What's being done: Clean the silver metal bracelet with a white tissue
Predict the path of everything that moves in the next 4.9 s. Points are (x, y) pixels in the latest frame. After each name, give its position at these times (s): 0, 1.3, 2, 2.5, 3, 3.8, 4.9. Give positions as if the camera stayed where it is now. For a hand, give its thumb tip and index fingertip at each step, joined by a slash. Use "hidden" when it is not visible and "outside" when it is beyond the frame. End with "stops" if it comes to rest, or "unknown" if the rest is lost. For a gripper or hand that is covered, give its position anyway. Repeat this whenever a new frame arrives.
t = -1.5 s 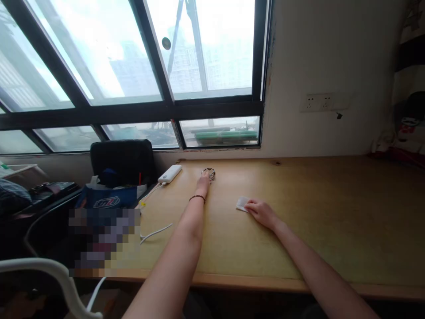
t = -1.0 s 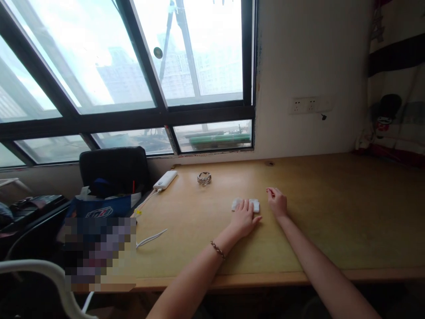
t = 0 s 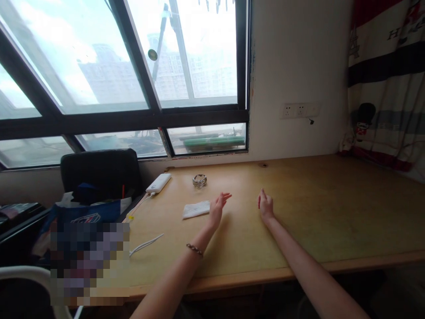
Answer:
white tissue: (196, 210) (196, 210) (196, 210) (196, 210) (196, 210) (199, 209) (237, 198)
left hand: (222, 194)/(230, 193) (247, 201)/(251, 207) (247, 202)/(251, 208) (247, 202)/(252, 208) (246, 203)/(250, 210) (226, 202)/(219, 195) (237, 206)/(239, 206)
right hand: (262, 190)/(259, 202) (244, 199)/(243, 215) (244, 201)/(244, 215) (244, 200)/(244, 216) (244, 200)/(245, 217) (244, 199)/(245, 213) (246, 199)/(245, 211)

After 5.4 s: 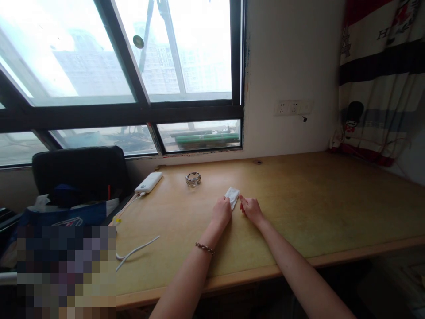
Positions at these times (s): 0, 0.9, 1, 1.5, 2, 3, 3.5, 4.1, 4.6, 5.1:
white tissue: (232, 198) (237, 195) (240, 194) (237, 193) (243, 201) (238, 201) (238, 202) (234, 202) (230, 205) (229, 209)
left hand: (230, 203)/(229, 204) (226, 192)/(227, 191) stops
right hand: (241, 197)/(241, 210) (246, 193)/(243, 190) (248, 191)/(248, 188) (245, 194)/(240, 191) (249, 191)/(246, 190) (247, 192)/(245, 190) (246, 193)/(244, 190) (256, 169)/(255, 178) (219, 184)/(219, 178) (221, 184)/(220, 178)

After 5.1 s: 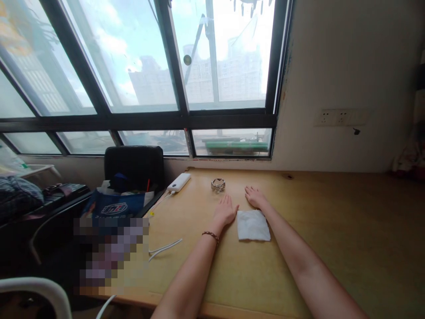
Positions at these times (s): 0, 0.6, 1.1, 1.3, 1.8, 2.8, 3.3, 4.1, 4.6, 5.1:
white tissue: (253, 226) (253, 226) (250, 226) (251, 224) (250, 216) (268, 202) (269, 207) (266, 214) (262, 215) (266, 212)
wide shiny silver bracelet: (218, 186) (218, 186) (218, 186) (218, 186) (218, 186) (257, 198) (263, 205) (266, 210) (262, 213) (267, 209)
right hand: (246, 195)/(246, 188) (250, 194)/(246, 191) (243, 238)/(241, 226) (248, 231)/(242, 227) (256, 219)/(252, 223) (277, 202)/(269, 199) (270, 211)/(271, 202) (264, 214)/(264, 214) (265, 213)/(265, 214) (266, 211)/(264, 217)

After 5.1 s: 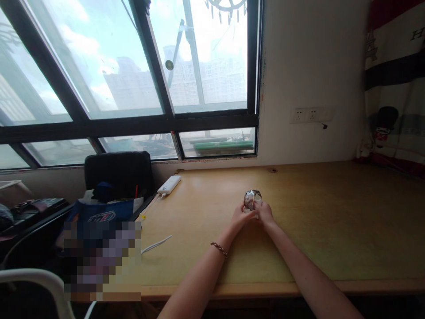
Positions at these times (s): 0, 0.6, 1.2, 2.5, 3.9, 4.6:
white tissue: (253, 203) (256, 203) (256, 209) hidden (254, 211) (254, 212)
left hand: (256, 211)/(255, 203) (254, 208)/(255, 203) (256, 209)/(255, 203) (255, 210)/(255, 202) (249, 206)/(254, 207) (244, 202)/(251, 207)

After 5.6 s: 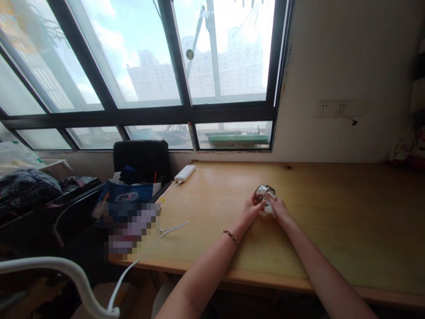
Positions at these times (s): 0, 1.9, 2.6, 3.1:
white tissue: (267, 202) (260, 224) (266, 236) (257, 195)
wide shiny silver bracelet: (264, 196) (262, 196) (277, 192) (262, 198)
left hand: (267, 202)/(265, 196) (255, 192)/(264, 198) (265, 228)/(262, 223) (257, 200)/(259, 199)
right hand: (267, 195)/(264, 198) (267, 191)/(259, 193) (282, 189)/(280, 190) (265, 193)/(263, 193)

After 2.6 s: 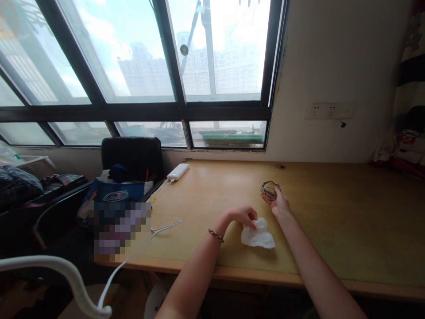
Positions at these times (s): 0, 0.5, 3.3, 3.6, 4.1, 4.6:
white tissue: (258, 234) (250, 194) (250, 186) (250, 194) (253, 196) (264, 193)
wide shiny silver bracelet: (270, 191) (255, 196) (258, 196) (259, 192) stops
left hand: (257, 226)/(254, 221) (249, 198)/(252, 198) (254, 195)/(257, 186) (250, 192)/(255, 196) (255, 197)/(258, 201) (263, 208)/(271, 196)
right hand: (275, 188)/(273, 189) (257, 192)/(256, 192) (265, 191)/(260, 195) (272, 188)/(267, 194) (274, 190)/(269, 192) (267, 194)/(267, 190)

